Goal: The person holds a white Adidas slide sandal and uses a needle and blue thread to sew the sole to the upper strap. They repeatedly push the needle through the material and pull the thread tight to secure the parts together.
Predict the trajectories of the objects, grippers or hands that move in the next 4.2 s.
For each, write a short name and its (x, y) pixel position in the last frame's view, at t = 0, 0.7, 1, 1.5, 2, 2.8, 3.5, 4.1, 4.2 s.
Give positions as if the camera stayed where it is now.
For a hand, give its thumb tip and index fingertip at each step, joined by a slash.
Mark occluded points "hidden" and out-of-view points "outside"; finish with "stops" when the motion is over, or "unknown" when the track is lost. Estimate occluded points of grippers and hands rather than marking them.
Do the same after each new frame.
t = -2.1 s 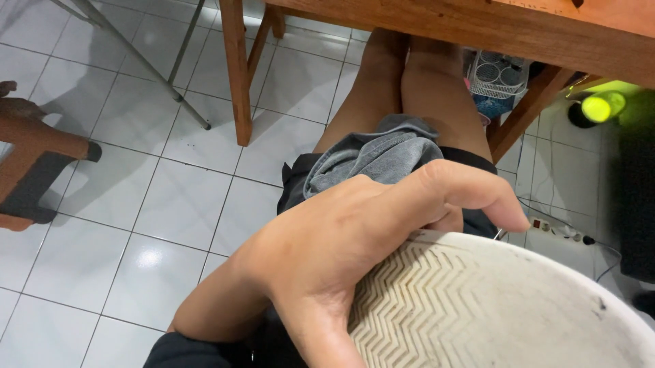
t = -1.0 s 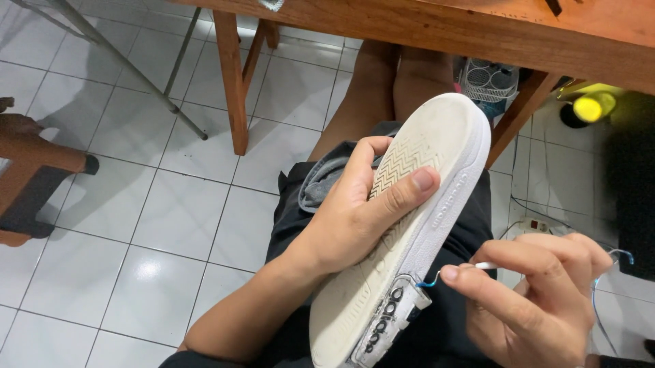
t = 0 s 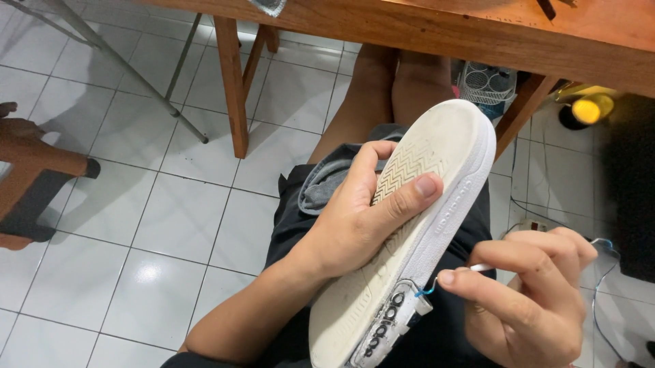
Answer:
metal needle tool with blue ends: (510, 263) (504, 260) (503, 259) (507, 260) (521, 263) (524, 263) (524, 257) (520, 260) (520, 263)
left hand: (431, 181)/(414, 162) (435, 186)/(417, 168) (436, 188)/(418, 171) (442, 191)/(420, 171) (440, 192)/(419, 169) (440, 189)/(420, 169) (438, 188)/(420, 171) (440, 192)/(422, 174) (440, 193)/(422, 174)
right hand: (487, 265)/(446, 274) (478, 264)/(440, 275) (477, 269)/(437, 280) (480, 264)/(439, 287) (501, 264)/(458, 274) (501, 260)/(460, 275) (501, 246)/(463, 266) (493, 260)/(455, 273) (491, 262)/(455, 276)

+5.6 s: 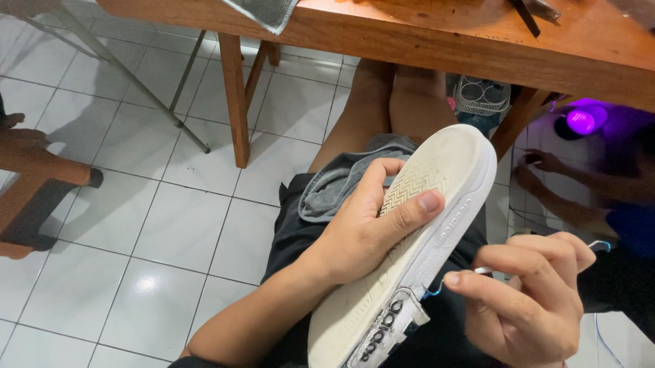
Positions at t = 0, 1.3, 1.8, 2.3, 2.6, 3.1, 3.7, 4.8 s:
left hand: (432, 196)/(418, 181) (438, 201)/(418, 181) stops
right hand: (484, 264)/(452, 275) (473, 263)/(444, 281) (482, 262)/(455, 277) (483, 264)/(457, 276) (478, 266)/(449, 280) (486, 260)/(448, 283) (472, 265)/(443, 287) (486, 257)/(452, 280)

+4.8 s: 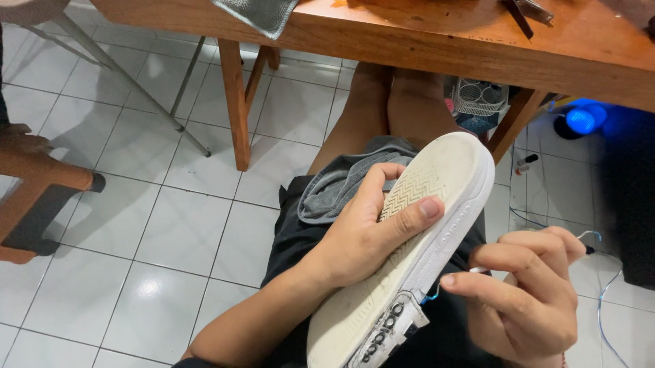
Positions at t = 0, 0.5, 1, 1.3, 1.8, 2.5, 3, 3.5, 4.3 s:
metal needle tool with blue ends: (508, 263) (507, 265) (510, 264) (509, 265) (509, 268) (510, 283) (512, 280) (509, 271) (519, 275)
right hand: (482, 256)/(449, 279) (484, 261)/(447, 279) (475, 262)/(448, 277) (481, 258)/(447, 280) (478, 262)/(447, 279) (469, 292)/(421, 292) (469, 288)/(423, 288) (458, 269)/(425, 275) (471, 266)/(435, 271)

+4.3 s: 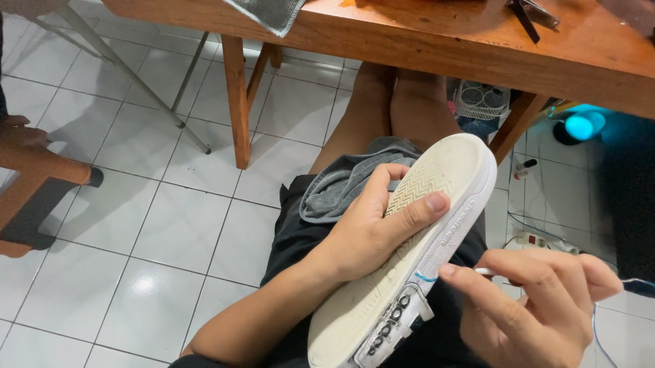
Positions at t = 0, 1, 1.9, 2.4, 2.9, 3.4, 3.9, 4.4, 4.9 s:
metal needle tool with blue ends: (525, 276) (509, 276) (503, 277) (508, 285) (507, 288) (511, 291) (512, 291) (505, 289) (507, 287)
left hand: (440, 199)/(420, 184) (441, 195)/(422, 181) (438, 196)/(420, 182) (437, 192)/(415, 179) (435, 191)/(411, 176) stops
right hand: (477, 266)/(440, 271) (468, 274)/(426, 284) (453, 280)/(422, 291) (464, 285)/(419, 291) (468, 289)/(416, 297) (472, 283)/(418, 294) (474, 284)/(424, 295) (468, 287)/(413, 295) (478, 281)/(417, 290)

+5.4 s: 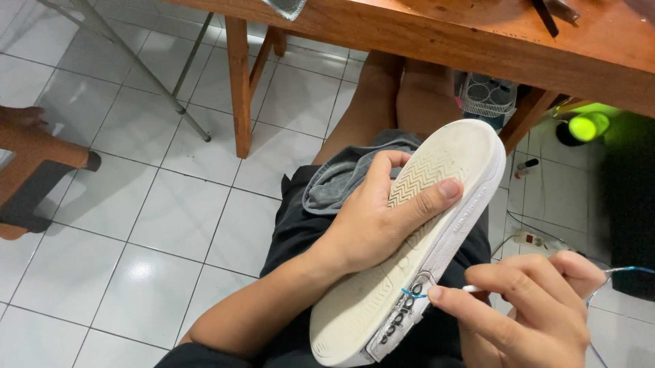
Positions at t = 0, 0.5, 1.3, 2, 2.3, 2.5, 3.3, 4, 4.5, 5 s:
metal needle tool with blue ends: (520, 282) (518, 285) (490, 271) (513, 277) (501, 277) (494, 274) (511, 279) (520, 287) (524, 295) (520, 291)
right hand: (480, 284)/(426, 285) (481, 276)/(422, 289) (453, 281)/(425, 296) (463, 274)/(426, 287) (454, 273)/(421, 294) (453, 279)/(423, 296) (453, 278)/(423, 288) (483, 275)/(425, 293) (471, 287)/(429, 298) (490, 281)/(426, 295)

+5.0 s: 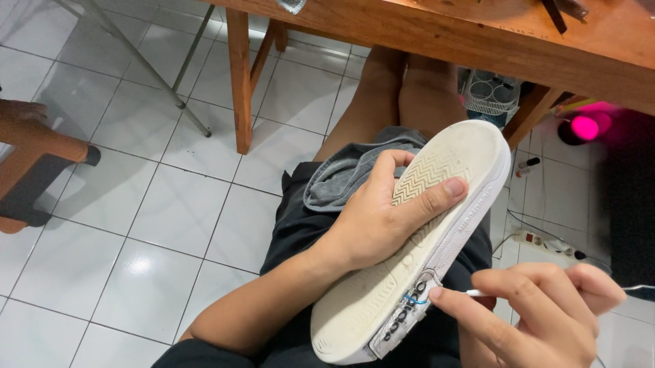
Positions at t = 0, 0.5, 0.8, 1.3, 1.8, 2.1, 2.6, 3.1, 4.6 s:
metal needle tool with blue ends: (525, 291) (527, 289) (527, 291) (521, 287) (524, 290) (529, 297) (536, 300) (536, 286) (529, 279)
right hand: (494, 280)/(429, 294) (504, 289)/(430, 286) (506, 277)/(430, 285) (479, 277)/(428, 287) (497, 283)/(430, 288) (501, 284)/(434, 290) (498, 284)/(442, 287) (499, 270)/(441, 285) (474, 260)/(442, 271)

